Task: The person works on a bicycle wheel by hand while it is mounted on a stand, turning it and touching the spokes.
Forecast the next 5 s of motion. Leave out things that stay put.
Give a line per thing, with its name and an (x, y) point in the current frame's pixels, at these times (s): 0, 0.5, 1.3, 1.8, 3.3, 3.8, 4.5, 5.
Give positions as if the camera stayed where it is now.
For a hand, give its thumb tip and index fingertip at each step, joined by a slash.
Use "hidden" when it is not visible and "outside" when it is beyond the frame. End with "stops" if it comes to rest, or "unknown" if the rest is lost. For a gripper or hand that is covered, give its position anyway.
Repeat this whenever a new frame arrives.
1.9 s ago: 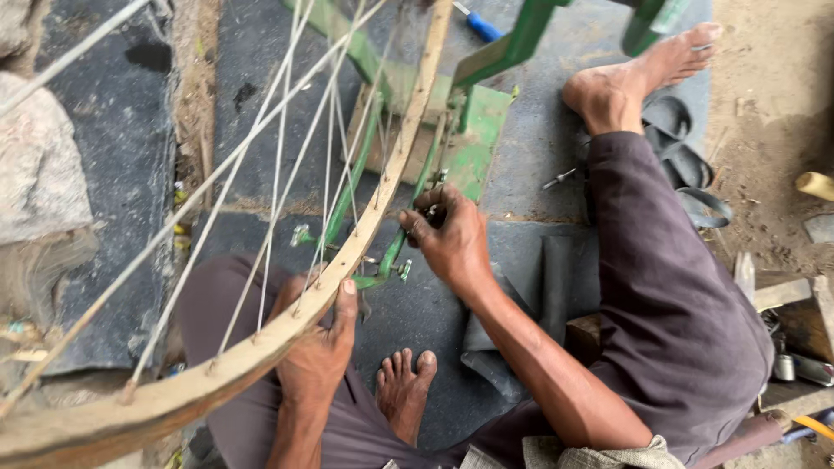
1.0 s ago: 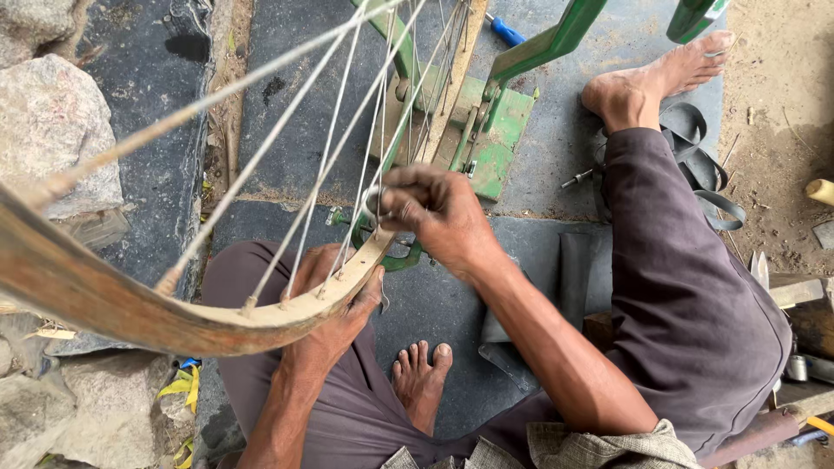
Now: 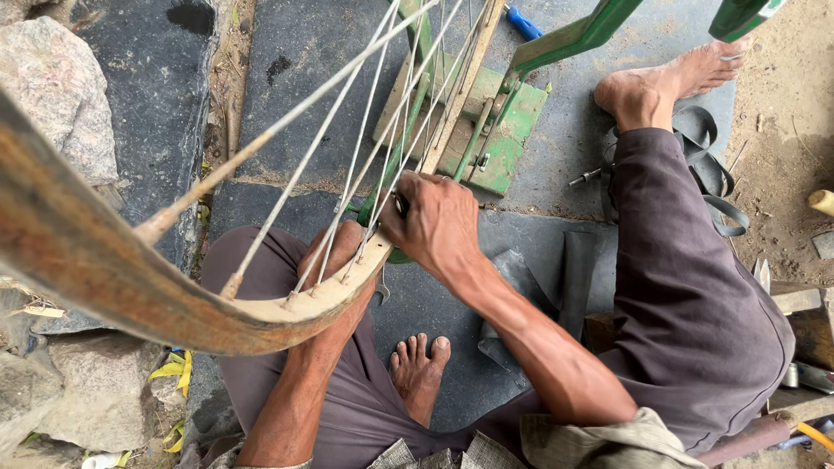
rusty spoked bicycle wheel: (326, 176) (323, 171) (339, 109) (357, 48) (322, 112) (331, 135) (326, 143) (347, 157)
small metal spoke wrench: (399, 205) (402, 203) (395, 205) (386, 201) (398, 198) (408, 214) (417, 230) (474, 178)
left hand: (382, 250)/(374, 243) (384, 251)/(376, 242) (433, 348)/(424, 343) (366, 251)/(358, 255) (373, 239)/(377, 249) (381, 252)/(378, 259) (386, 254)/(377, 247) (408, 286)/(390, 252)
right hand: (388, 202)/(407, 210) (390, 203)/(414, 213) (402, 225)/(396, 198) (381, 220)/(391, 197) (395, 199)/(409, 190) (424, 221)/(419, 205) (414, 244)/(426, 223) (463, 185)/(478, 190)

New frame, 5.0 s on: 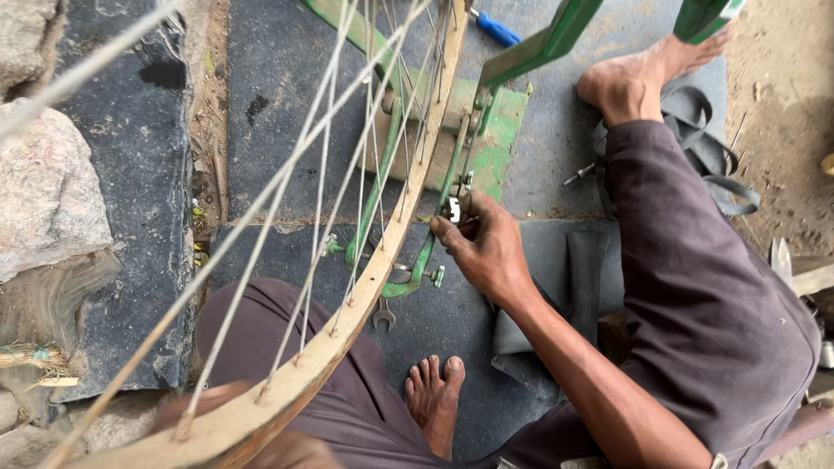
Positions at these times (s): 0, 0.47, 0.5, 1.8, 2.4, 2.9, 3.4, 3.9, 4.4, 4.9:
rusty spoked bicycle wheel: (319, 202) (328, 208) (328, 209) (332, 215) (338, 216) (334, 217) (329, 212) (316, 188) (321, 194) (326, 191)
small metal spoke wrench: (452, 208) (451, 209) (453, 209) (448, 220) (449, 217) (449, 221) (457, 229) (464, 240) stops
left hand: (395, 327)/(373, 294) (405, 330)/(376, 301) (405, 331)/(376, 303) (392, 321)/(389, 320) (391, 304)/(359, 277) (387, 303)/(359, 277) (378, 308)/(323, 286) (398, 321)/(377, 305) (393, 328)/(379, 319) (376, 322)/(332, 288)
right hand: (441, 217)/(457, 220) (430, 229)/(466, 232) (431, 229)/(467, 232) (428, 237)/(466, 241) (431, 238)/(469, 242) (432, 239)/(467, 243) (446, 240)/(470, 245) (450, 248)/(468, 251) (451, 254)/(470, 252) (460, 255)/(471, 253)

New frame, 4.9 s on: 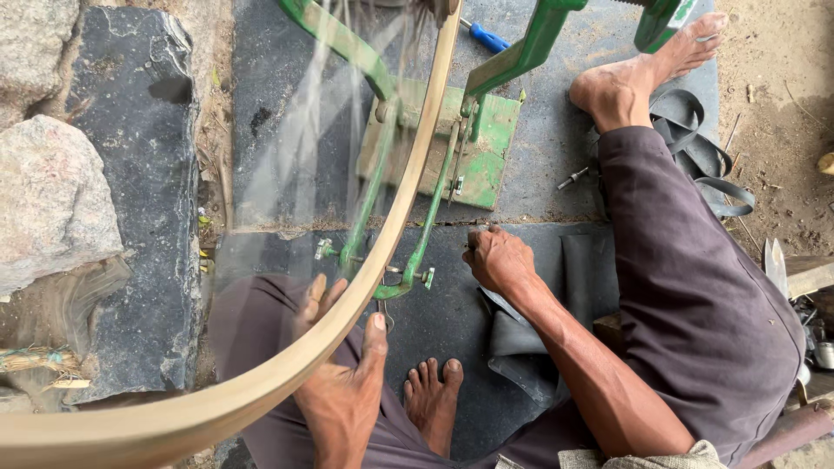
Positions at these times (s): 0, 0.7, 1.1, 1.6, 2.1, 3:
left hand: (376, 321)/(334, 289) (363, 323)/(323, 295) (362, 324)/(324, 296) (364, 325)/(329, 298) (369, 328)/(332, 299) (431, 341)/(404, 319)

